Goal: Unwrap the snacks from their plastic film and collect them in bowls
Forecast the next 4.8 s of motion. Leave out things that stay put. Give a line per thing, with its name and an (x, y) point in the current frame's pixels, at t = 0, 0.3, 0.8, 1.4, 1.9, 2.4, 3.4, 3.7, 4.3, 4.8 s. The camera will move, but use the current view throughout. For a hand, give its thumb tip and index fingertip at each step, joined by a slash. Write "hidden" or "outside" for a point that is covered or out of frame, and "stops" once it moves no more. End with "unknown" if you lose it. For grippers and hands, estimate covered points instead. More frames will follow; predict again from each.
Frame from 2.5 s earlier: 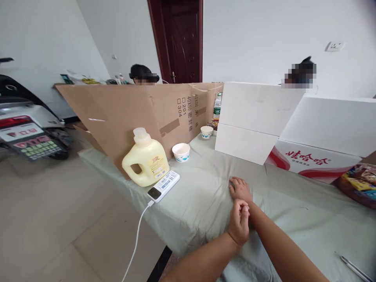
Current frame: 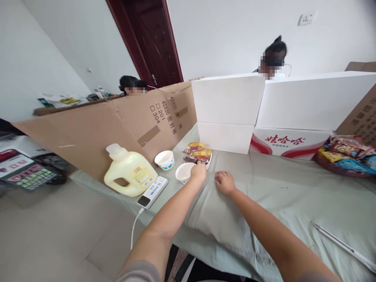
white paper bowl with teal print: (185, 173) (210, 190) (280, 177) (290, 180) stops
white square dish: (200, 159) (200, 159) (201, 163) (202, 165) (208, 176) (197, 168) (208, 152) (219, 155) (246, 168) (249, 166)
film-wrapped yellow and red snacks: (197, 148) (197, 148) (199, 149) (201, 150) (202, 161) (179, 171) (179, 175) (179, 177) (178, 180) (178, 180)
film-wrapped dark purple snacks: (193, 159) (193, 159) (202, 162) (202, 163) (206, 180) (196, 180) (198, 192) stops
left hand: (202, 168)/(204, 167) (228, 200)/(232, 201) (198, 152)/(190, 146) (184, 160)/(186, 159) (193, 161)/(198, 158) (177, 173)/(181, 168) (181, 179)/(167, 178) (182, 180)/(167, 175) (206, 188)/(200, 177) (245, 192)/(245, 177)
right hand: (217, 181)/(215, 179) (221, 182)/(221, 183) (291, 176)/(290, 177) (214, 160)/(215, 164) (221, 168)/(225, 165) (200, 165)/(200, 161) (211, 156)/(207, 154) (220, 152)/(218, 150) (257, 168)/(258, 169) (290, 217)/(287, 213)

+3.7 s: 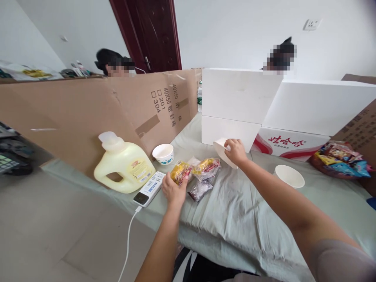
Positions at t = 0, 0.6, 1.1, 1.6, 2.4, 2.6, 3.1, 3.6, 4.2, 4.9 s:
white square dish: (225, 153) (249, 167) (253, 165) stops
slim silver utility knife: (336, 240) (336, 240) (336, 240) (331, 235) (273, 205) (313, 220) (331, 236) stops
yellow and beige snack packet pair: (207, 167) (207, 167) (207, 167) (211, 163) (257, 200) (262, 200) (259, 201) (261, 206) (258, 201) (252, 160)
clear plastic film: (208, 167) (208, 167) (208, 167) (214, 163) (261, 198) (264, 198) (255, 198) (260, 213) (260, 215) (265, 216)
left hand: (184, 176)/(168, 171) (215, 186)/(207, 175) (250, 191)/(250, 176) (223, 168)/(218, 158) (257, 211)/(254, 194) (251, 203)/(251, 196) (235, 193)/(231, 193) (256, 229)/(265, 228) (249, 214)/(247, 193) (249, 215)/(246, 198)
right hand: (227, 149)/(224, 147) (260, 168)/(260, 168) (294, 215)/(289, 211) (341, 252)/(338, 243) (294, 217)/(282, 209) (330, 232)/(319, 224) (280, 211)/(277, 200) (279, 230)/(272, 226) (265, 208)/(262, 195) (257, 165)/(256, 160)

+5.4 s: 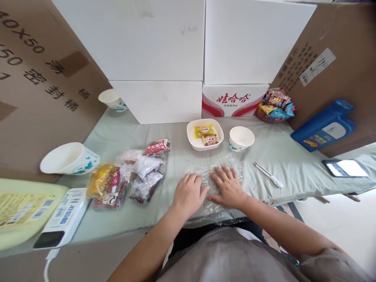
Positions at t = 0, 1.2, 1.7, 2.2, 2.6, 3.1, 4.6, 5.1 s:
clear plastic film: (214, 184) (210, 191) (201, 184) (212, 184) (207, 184) (211, 195) (230, 200) (231, 186)
left hand: (206, 188)/(203, 177) (186, 204)/(187, 206) (174, 183)/(171, 176) (210, 194)/(210, 176) (202, 196)/(196, 175) (183, 217)/(189, 214) (234, 219)/(234, 199) (229, 214)/(227, 184)
right hand: (208, 196)/(210, 173) (252, 199)/(245, 200) (229, 171)/(226, 167) (236, 167)/(237, 160) (216, 186)/(214, 168) (243, 208)/(236, 206) (256, 221)/(246, 219) (237, 181)/(229, 178)

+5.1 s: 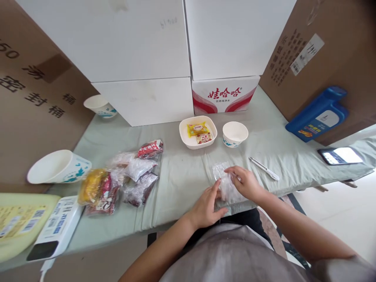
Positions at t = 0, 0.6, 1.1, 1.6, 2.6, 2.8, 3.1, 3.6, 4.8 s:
clear plastic film: (227, 183) (221, 178) (227, 180) (227, 187) (224, 173) (227, 173) (225, 176) hidden hidden
clear plastic film: (150, 149) (150, 149) (150, 149) (150, 149) (150, 149) (150, 149) (150, 149) (150, 149) (209, 169)
red and white snack packet: (150, 148) (150, 148) (150, 148) (150, 148) (150, 148) (150, 148) (150, 148) (150, 148) (209, 166)
left hand: (226, 211)/(222, 180) (226, 193)/(226, 185) (221, 177)/(224, 174) (223, 180)/(227, 178) (221, 176)/(220, 168) (220, 177)/(220, 167) (215, 171)/(217, 163) (217, 173)/(219, 169) (207, 166)/(206, 158)
right hand: (232, 177)/(225, 174) (223, 169)/(222, 164) (232, 176)/(231, 168) (233, 204)/(227, 198) (230, 165)/(229, 164) (234, 166)/(231, 164) (230, 172)/(225, 173) (231, 144)/(230, 143) (258, 170)/(255, 165)

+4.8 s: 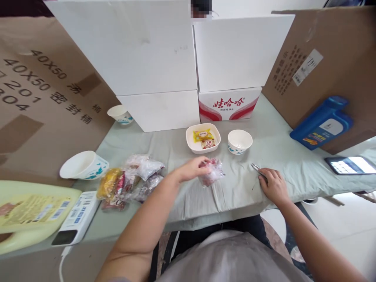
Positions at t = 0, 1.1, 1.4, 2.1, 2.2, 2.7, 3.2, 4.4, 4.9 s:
clear plastic film: (211, 172) (221, 169) (220, 169) (214, 170) (213, 170) (216, 171) (217, 169) (216, 184) (211, 192)
red and white snack packet: (211, 169) (218, 168) (217, 168) (208, 168) (208, 168) (210, 170) (211, 168) (207, 180) (213, 176)
red-brown cookie packet: hidden hidden hidden (217, 172) (216, 173) (219, 172) (218, 171) (217, 185) (218, 188)
left hand: (209, 169)/(209, 162) (219, 173)/(220, 168) (219, 173)/(219, 171) (204, 161)/(201, 159) (203, 163)/(202, 158) (208, 165)/(210, 166) (205, 162)/(207, 160) (199, 193)/(204, 186) (217, 192)/(215, 177)
right hand: (260, 175)/(258, 170) (250, 171)/(246, 169) (223, 173)/(221, 165) (222, 172)/(220, 167) (228, 169)/(225, 169) (226, 170)/(225, 170) (225, 171)/(225, 162) (236, 187)/(235, 176) (229, 176)/(221, 175)

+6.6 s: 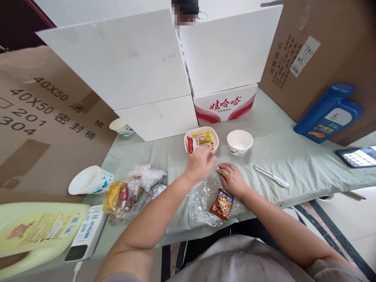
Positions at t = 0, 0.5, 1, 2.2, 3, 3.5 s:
clear plastic film: (209, 201) (213, 203) (212, 198) (216, 195) (218, 189) (215, 192)
red-brown cookie packet: (222, 204) (213, 169) (205, 146) stops
left hand: (213, 158)/(213, 157) (216, 174)/(214, 159) (205, 143)/(202, 139) (211, 184)/(209, 174) (196, 172)/(193, 165) (190, 224)/(190, 230)
right hand: (221, 175)/(216, 171) (220, 176)/(216, 171) (221, 176)/(216, 172) (223, 177)/(218, 174) (237, 174)/(238, 166) (253, 212)/(241, 208)

